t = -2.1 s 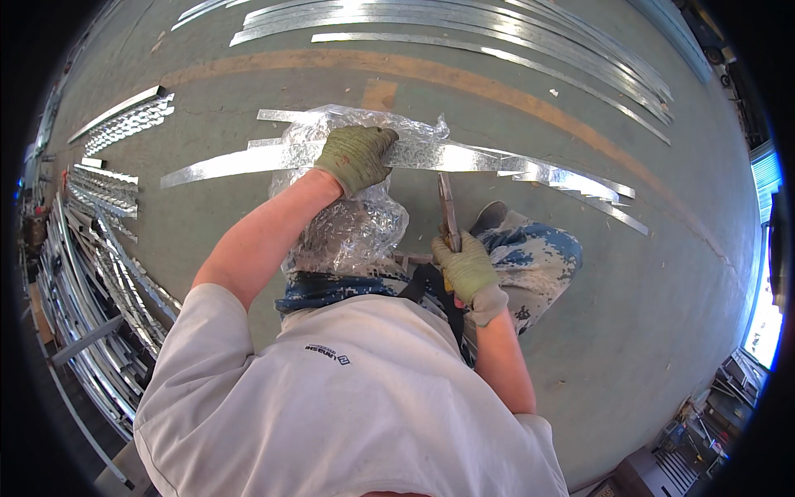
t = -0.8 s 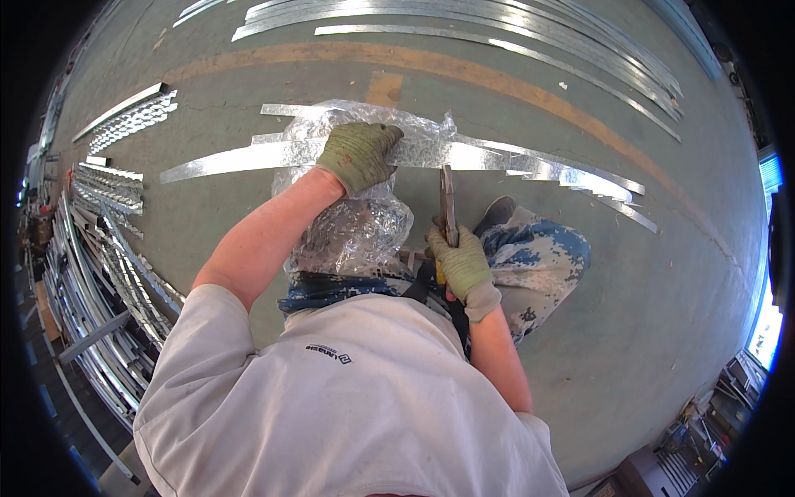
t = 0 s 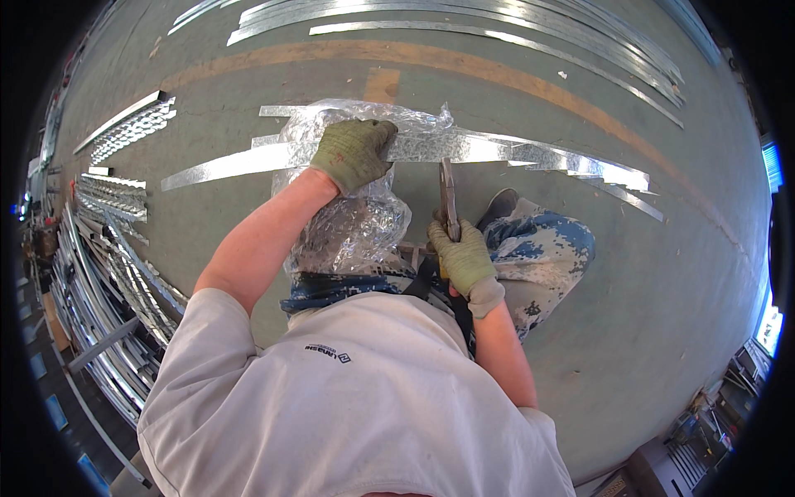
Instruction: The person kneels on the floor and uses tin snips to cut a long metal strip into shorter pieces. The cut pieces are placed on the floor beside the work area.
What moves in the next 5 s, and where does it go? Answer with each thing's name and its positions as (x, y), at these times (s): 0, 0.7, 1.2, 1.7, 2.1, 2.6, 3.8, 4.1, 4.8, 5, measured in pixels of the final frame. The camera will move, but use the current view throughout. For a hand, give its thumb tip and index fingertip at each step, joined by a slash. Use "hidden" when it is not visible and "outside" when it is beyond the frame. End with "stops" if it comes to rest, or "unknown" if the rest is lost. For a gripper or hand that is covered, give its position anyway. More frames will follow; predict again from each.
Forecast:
long galvanized metal strip: (407, 147) (417, 156) (423, 149) (388, 145) (381, 144) (384, 144) (392, 145) stops
snips with red and yellow handles: (451, 217) (442, 222) (451, 221) (476, 222) (455, 224) (451, 217) (450, 208) (456, 211) (465, 216) (460, 210)
left hand: (385, 153)/(385, 137) (378, 157)/(379, 147) (388, 160)/(393, 135) (385, 149)/(390, 130) (376, 156)/(385, 130) (373, 153)/(383, 129) (371, 153)/(382, 129) (376, 153)/(387, 122) (368, 146)/(376, 128) (369, 149)/(382, 123)
right hand: (430, 226)/(435, 224) (429, 249)/(411, 237) (443, 242)/(418, 227) (471, 232)/(450, 220) (438, 226)/(433, 226) (434, 215)/(431, 220) (449, 208)/(419, 206) (458, 204)/(428, 202) (470, 219)/(439, 213) (462, 212)/(429, 201)

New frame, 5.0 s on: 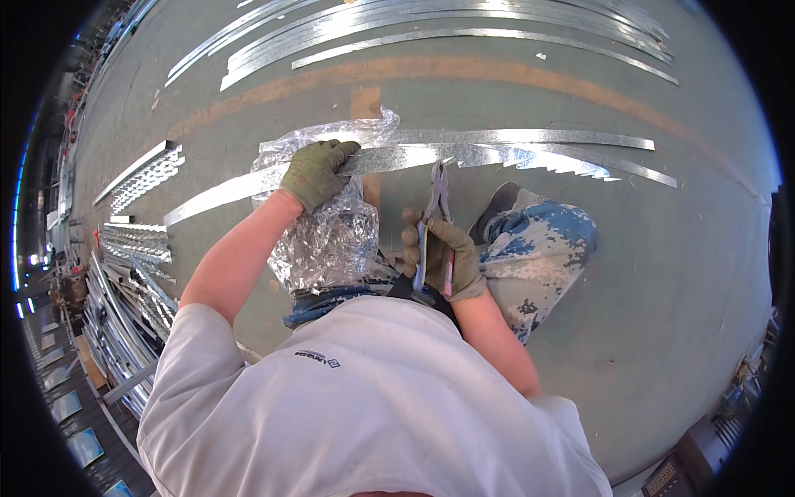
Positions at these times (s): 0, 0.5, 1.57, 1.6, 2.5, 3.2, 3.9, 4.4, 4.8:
long galvanized metal strip: (373, 159) (350, 158) (344, 159) (344, 159) (353, 160) (358, 160) (354, 156) stops
snips with red and yellow handles: (437, 217) (458, 229) (416, 217) (416, 217) (421, 219) (409, 216) (414, 215) (442, 206) (434, 211)
left hand: (347, 171)/(355, 144) (346, 171)/(355, 134) (369, 167)/(359, 142) (369, 167)/(359, 142) (360, 172)/(361, 143) (367, 169)/(364, 140) (373, 165)/(368, 137) (361, 157)/(364, 132) (358, 160)/(364, 132)
right hand: (439, 218)/(406, 213) (442, 240)/(427, 224) (399, 230)/(404, 231) (399, 230)/(405, 231) (406, 234)/(406, 234) (404, 231)/(384, 228) (410, 222)/(383, 222) (436, 215)/(420, 210) (417, 227)/(419, 225)

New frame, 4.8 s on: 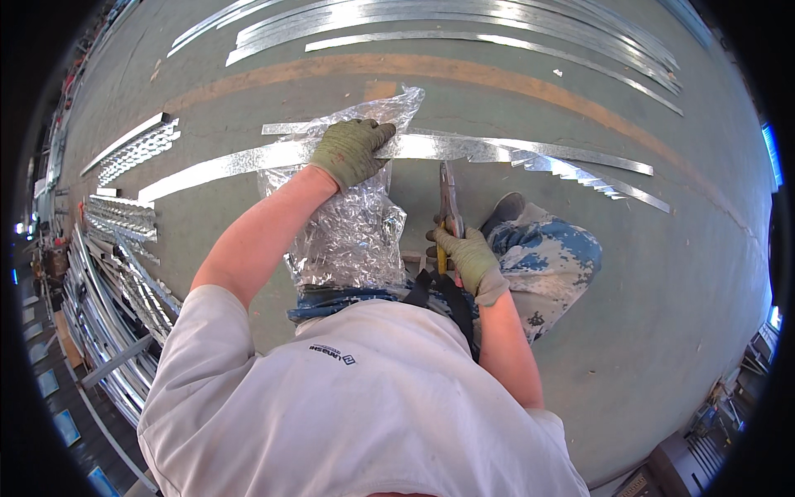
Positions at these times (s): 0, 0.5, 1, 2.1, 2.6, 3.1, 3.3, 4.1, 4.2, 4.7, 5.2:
snips with red and yellow handles: (450, 217) (452, 216) (446, 217) (459, 210) (449, 221) (428, 215) (425, 213) (425, 214) (423, 215) (423, 214) (431, 213)
right hand: (433, 232)/(433, 229) (433, 228)/(433, 228) (428, 224)/(428, 236) (463, 219)/(428, 213) (435, 232)/(423, 229) (412, 230)/(414, 234) (410, 227)/(410, 231) (408, 225)/(406, 238) (404, 230)/(406, 235) (418, 238)/(403, 235) (431, 229)/(410, 225)

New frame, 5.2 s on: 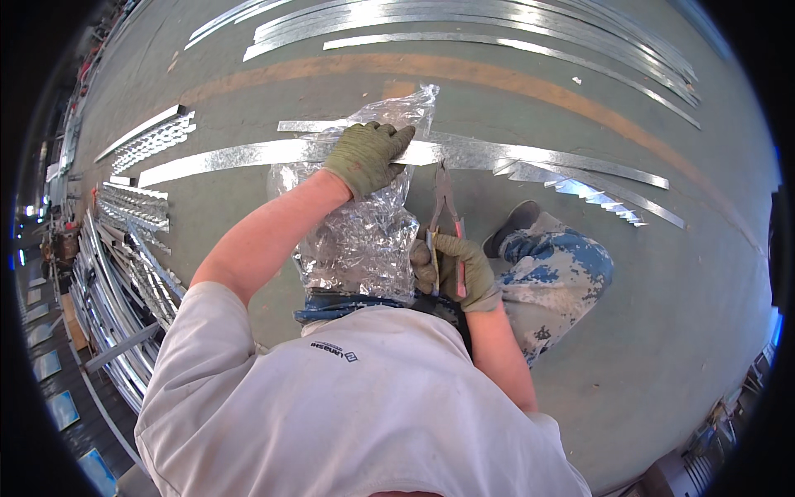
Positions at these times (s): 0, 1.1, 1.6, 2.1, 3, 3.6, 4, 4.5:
long galvanized metal strip: (395, 152) (396, 149) (398, 148) (400, 152) (423, 149) (405, 148) (393, 147) (391, 148)
snips with red and yellow handles: (443, 220) (456, 222) (456, 223) (445, 224) (465, 219) (456, 236) (446, 226) (430, 221)
left hand: (398, 166)/(406, 129) (398, 163)/(408, 131) (396, 163)/(406, 131) (389, 165)/(400, 133) (383, 155)/(395, 124) (378, 158)/(392, 128) (389, 161)/(401, 127) (393, 164)/(404, 129)
right hand: (442, 237)/(422, 231) (437, 231)/(439, 235) (438, 223)/(440, 239) (431, 229)/(422, 238) (466, 225)/(431, 228) (456, 231)/(430, 227) (434, 241)/(435, 249) (422, 241)/(423, 245)

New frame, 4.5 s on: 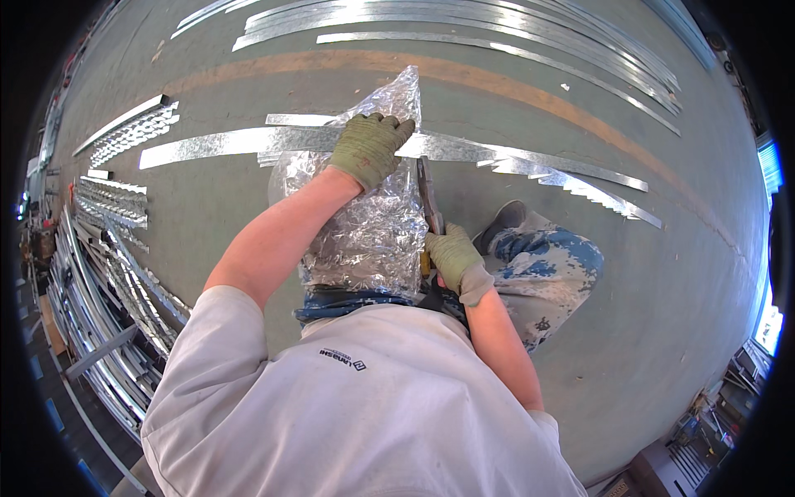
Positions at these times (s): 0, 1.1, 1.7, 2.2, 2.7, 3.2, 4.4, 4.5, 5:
long galvanized metal strip: (395, 143) (401, 150) (415, 142) (413, 139) (413, 139) (411, 141) (411, 145) (412, 144) (424, 149)
snips with red and yellow handles: (432, 216) (430, 213) (447, 210) (477, 211) (462, 219) (458, 214) (452, 217) (448, 216) (446, 213)
left hand: (396, 158)/(409, 124) (387, 161)/(402, 125) (388, 145)/(395, 117) (388, 145)/(402, 117) (390, 148)/(399, 124) (393, 151)/(399, 124) (387, 155)/(400, 126) (386, 155)/(398, 126) (377, 156)/(388, 128)
right hand: (425, 235)/(424, 240) (424, 235)/(402, 219) (443, 229)/(425, 229) (476, 221)/(450, 213) (443, 231)/(442, 232) (439, 220)/(438, 222) (435, 216)/(434, 229) (431, 216)/(429, 228) (439, 220)/(421, 220)

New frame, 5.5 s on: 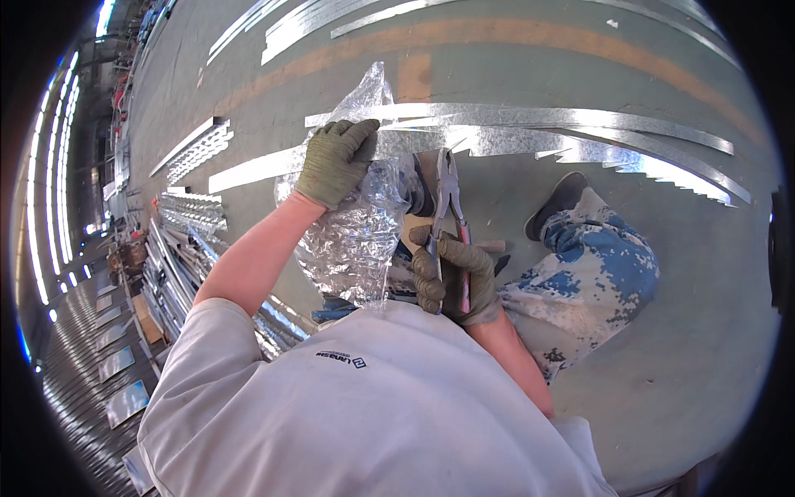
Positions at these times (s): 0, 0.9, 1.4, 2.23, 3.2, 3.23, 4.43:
long galvanized metal strip: (435, 139) (418, 134) (413, 134) (410, 137) (426, 143) (427, 143) (415, 139)
snips with red and yellow handles: (448, 217) (490, 221) (465, 217) (464, 216) (444, 220) stops
left hand: (371, 139)/(376, 124) (374, 147)/(381, 121) (379, 148)/(386, 118) (381, 152)/(387, 120) (368, 154)/(375, 125) (369, 153)/(376, 125) (381, 155)/(381, 125)
right hand: (449, 241)/(413, 233) (483, 224)/(462, 212) (443, 234)/(452, 236) (441, 222)/(449, 226) (436, 235)/(411, 231) (438, 235)/(410, 231) (421, 236)/(430, 242)

